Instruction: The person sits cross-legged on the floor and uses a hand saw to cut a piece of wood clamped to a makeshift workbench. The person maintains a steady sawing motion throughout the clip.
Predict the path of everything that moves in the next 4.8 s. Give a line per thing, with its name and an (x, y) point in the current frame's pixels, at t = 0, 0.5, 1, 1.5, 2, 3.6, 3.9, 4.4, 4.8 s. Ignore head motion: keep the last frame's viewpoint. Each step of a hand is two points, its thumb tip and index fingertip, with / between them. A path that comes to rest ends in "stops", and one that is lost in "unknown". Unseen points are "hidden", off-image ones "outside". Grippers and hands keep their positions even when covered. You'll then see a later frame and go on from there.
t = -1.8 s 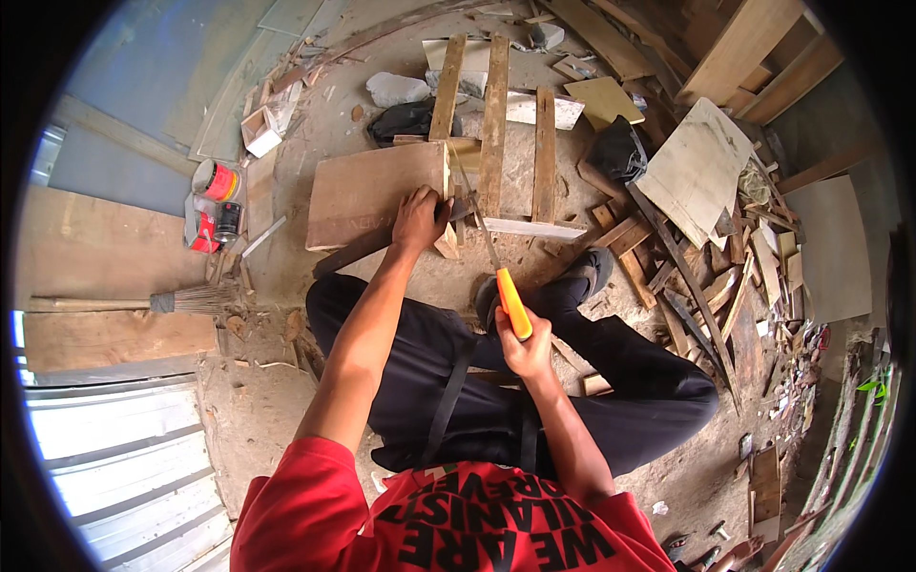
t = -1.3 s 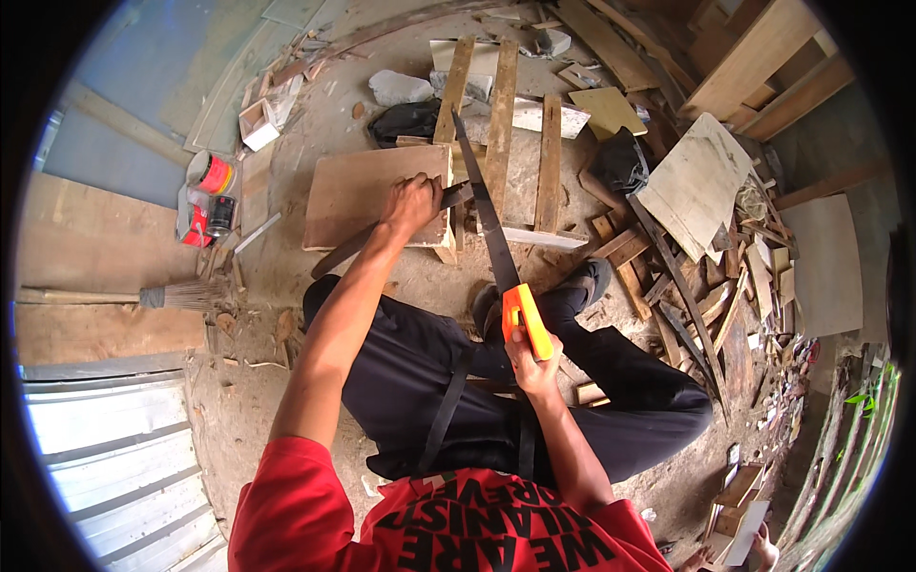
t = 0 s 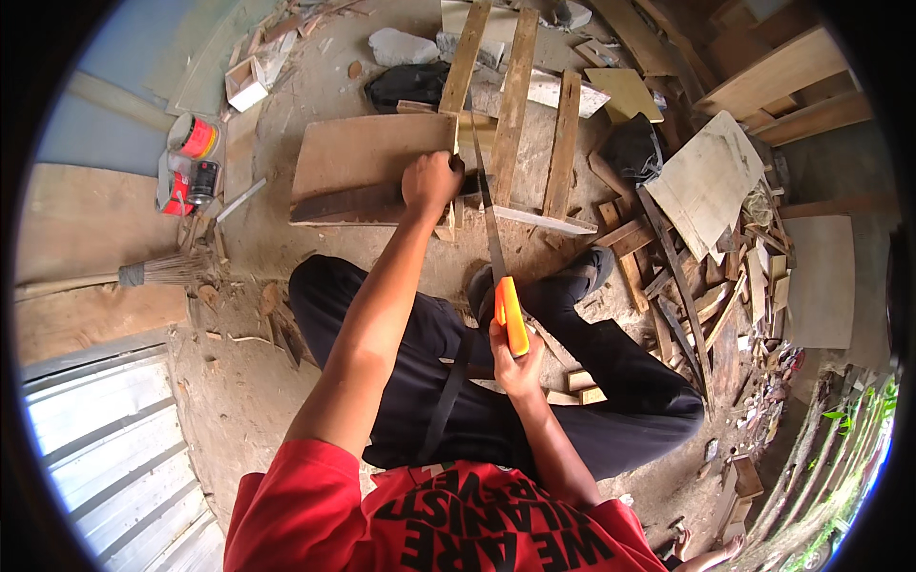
hand saw with orange handle: (497, 257) (496, 219) (495, 241) (542, 253) (526, 258) (499, 290) (496, 240) (494, 208) (504, 274)
dark wooden strip: (384, 196) (394, 196) (406, 178) (396, 195) (389, 191) stops
left hand: (459, 162)/(448, 168) (461, 163)/(449, 169) (467, 165)/(458, 169) (457, 190)/(446, 191) (459, 193)/(452, 174) (468, 199)/(460, 180) stops
right hand: (494, 327)/(498, 339) (488, 289)/(493, 305) (476, 307)/(478, 322) (512, 328)/(517, 336) (507, 319)/(509, 332) (494, 363)/(499, 373) (492, 309)/(493, 315) (494, 276)/(489, 282) (507, 348)/(504, 350)

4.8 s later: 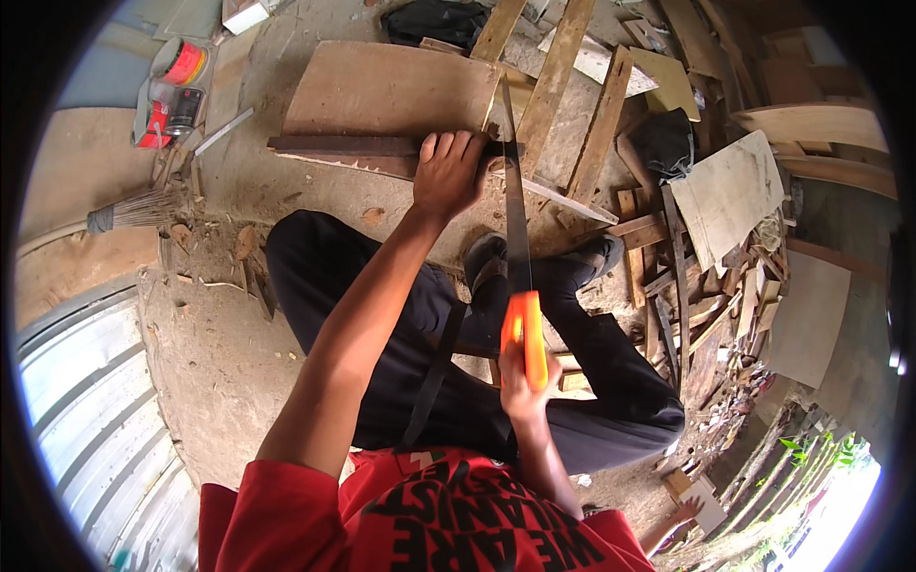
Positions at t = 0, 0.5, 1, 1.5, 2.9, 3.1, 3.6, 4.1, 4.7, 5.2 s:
hand saw with orange handle: (518, 257) (520, 266) (526, 244) (517, 281) (527, 207) (521, 220) (528, 178) (529, 208) (530, 194) (521, 258)
right hand: (510, 341)/(505, 342) (508, 351)/(505, 350) (511, 324)/(508, 334) (500, 362)/(502, 375) (515, 289)/(510, 301) (508, 300)/(500, 306) (513, 249)/(504, 257) (516, 287)/(510, 293) (515, 269)/(509, 287) (511, 333)/(506, 337)

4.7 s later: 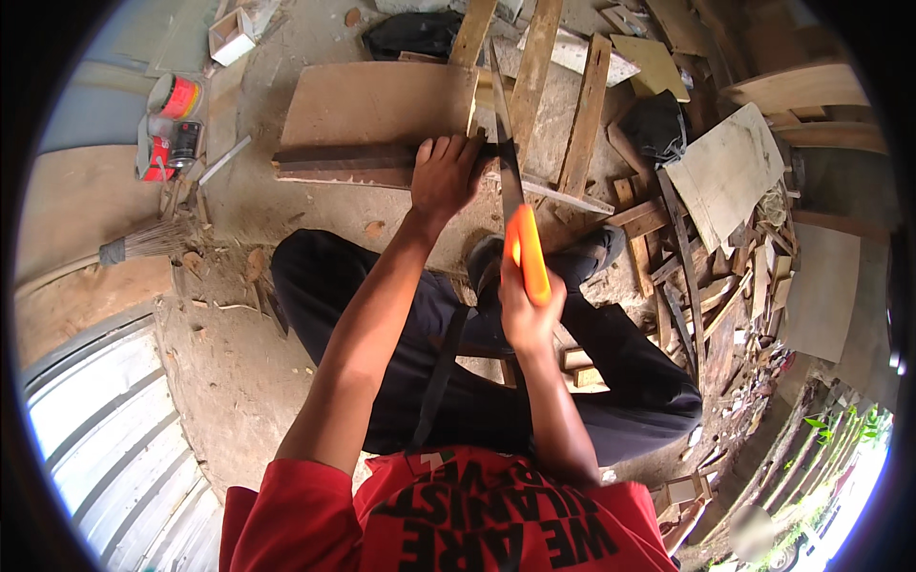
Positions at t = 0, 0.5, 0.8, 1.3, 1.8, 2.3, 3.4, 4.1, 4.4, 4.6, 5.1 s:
hand saw with orange handle: (512, 193) (512, 257) (508, 191) (532, 231) (538, 237) (539, 237) (507, 259) (498, 276) (509, 213) (500, 230) (492, 212)
dark wooden strip: (394, 156) (392, 158) (394, 154) (398, 139) (388, 141) (390, 136) (379, 148) stops
left hand: (490, 158)/(478, 139) (479, 161)/(475, 144) (473, 151)/(473, 132) (485, 145)/(490, 125) (468, 109)/(465, 103) (484, 140)/(482, 127) (462, 122)/(448, 127) stops
right hand: (505, 268)/(503, 286) (508, 331)/(504, 335) (484, 248)/(486, 254) (502, 302)/(505, 306) (515, 299)/(517, 312) (514, 300)/(515, 306) (495, 349)/(494, 361) (489, 391)/(499, 391) (519, 301)/(523, 303) (495, 336)/(501, 337) (479, 284)/(479, 289)

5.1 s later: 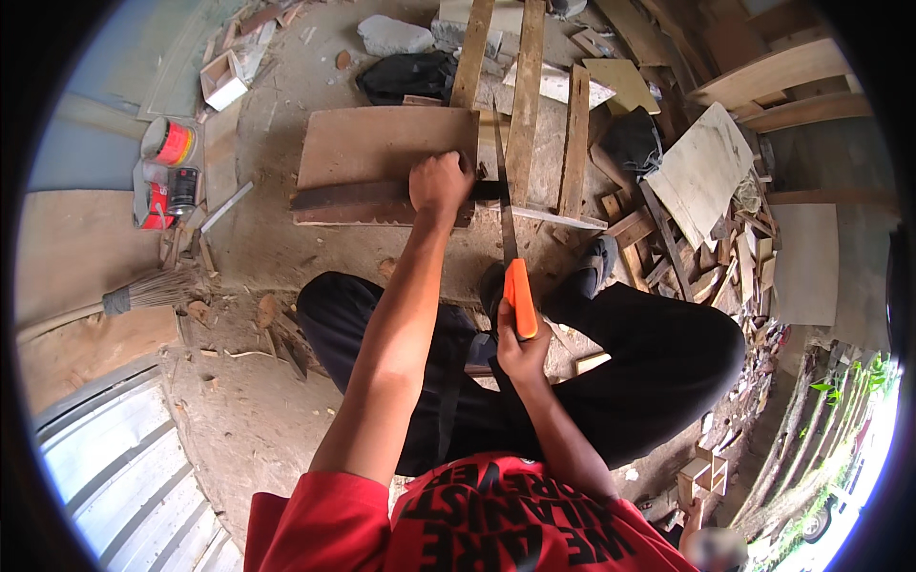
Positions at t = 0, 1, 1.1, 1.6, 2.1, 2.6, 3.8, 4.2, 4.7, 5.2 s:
hand saw with orange handle: (510, 240) (518, 240) (520, 237) (515, 242) (514, 204) (517, 209) (520, 209) (521, 228) (524, 276) (528, 291)
right hand: (505, 306)/(505, 310) (516, 291)/(518, 312) (518, 291)/(517, 310) (516, 311)/(515, 321) (515, 265)/(512, 273) (522, 278)/(518, 286) (521, 272)/(516, 281) (525, 293)/(520, 299) (536, 346)/(527, 345) (538, 366)/(529, 356)

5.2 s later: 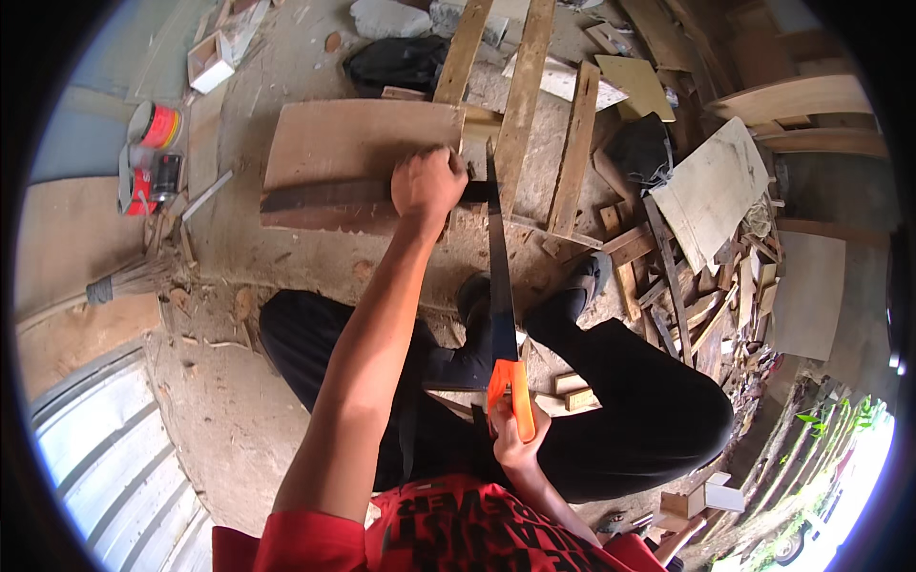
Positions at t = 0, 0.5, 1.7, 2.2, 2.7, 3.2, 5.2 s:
hand saw with orange handle: (502, 317) (498, 307) (503, 227) (541, 292) (539, 288) (511, 288) (489, 316)
dark wooden strip: (378, 192) (380, 192) (365, 192) (372, 209) (375, 210) (365, 214) (371, 230)
left hand: (455, 160)/(445, 168) (451, 159)/(443, 169) (471, 168)/(454, 150) (458, 194)/(453, 178) (466, 189)/(454, 176) (459, 186)/(449, 178) (449, 195)/(436, 203)
right hand: (503, 402)/(497, 386) (499, 392)/(491, 385) (500, 283)/(499, 293) (510, 352)/(505, 365) (509, 347)/(504, 361) (493, 353)/(491, 369) (480, 381)/(486, 387)

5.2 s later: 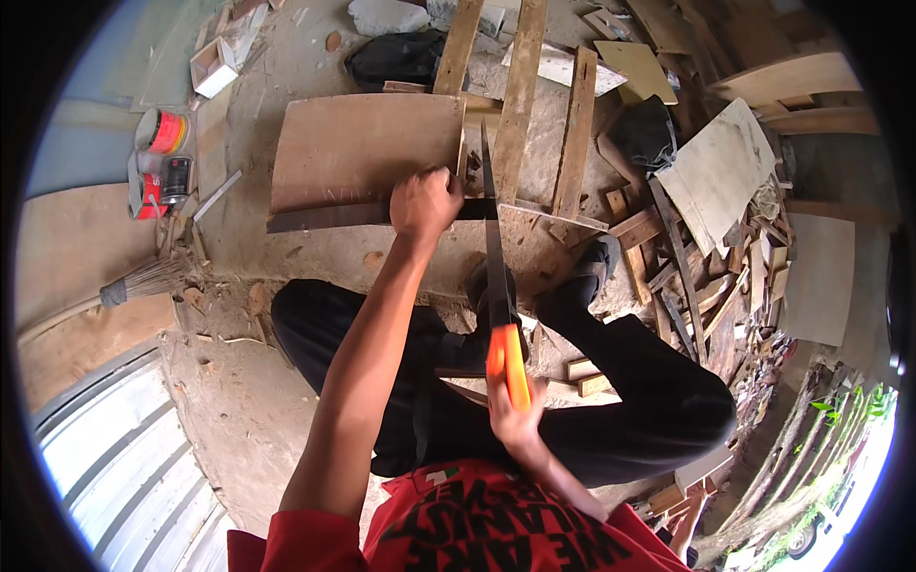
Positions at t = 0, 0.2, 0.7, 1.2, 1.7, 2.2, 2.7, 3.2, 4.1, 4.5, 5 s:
hand saw with orange handle: (498, 293) (503, 293) (507, 307) (500, 284) (500, 255) (501, 221) (502, 201) (504, 236) (498, 222) (511, 227) (527, 224)
dark wooden strip: (381, 213) (383, 212) (384, 207) (382, 205) (385, 201) (387, 203) (389, 201) (388, 202) (378, 197) (395, 198) (411, 172)
left hand: (457, 177)/(444, 185) (458, 175)/(446, 185) (457, 175)/(448, 182) (459, 173)/(446, 182) (460, 169)/(447, 174) (460, 174)/(447, 178) (463, 170)/(449, 175) (457, 165)/(444, 172) (454, 149)/(442, 154) (473, 155)/(462, 158) (495, 152)/(494, 148)
right hand: (491, 359)/(496, 365) (500, 379)/(504, 388) (501, 394)/(503, 399) (495, 377)/(499, 377) (496, 333)/(499, 340) (498, 283)/(495, 292) (494, 272)/(497, 284) (508, 309)/(505, 319) (493, 282)/(498, 291) (502, 292)/(504, 306) (514, 283)/(512, 290)

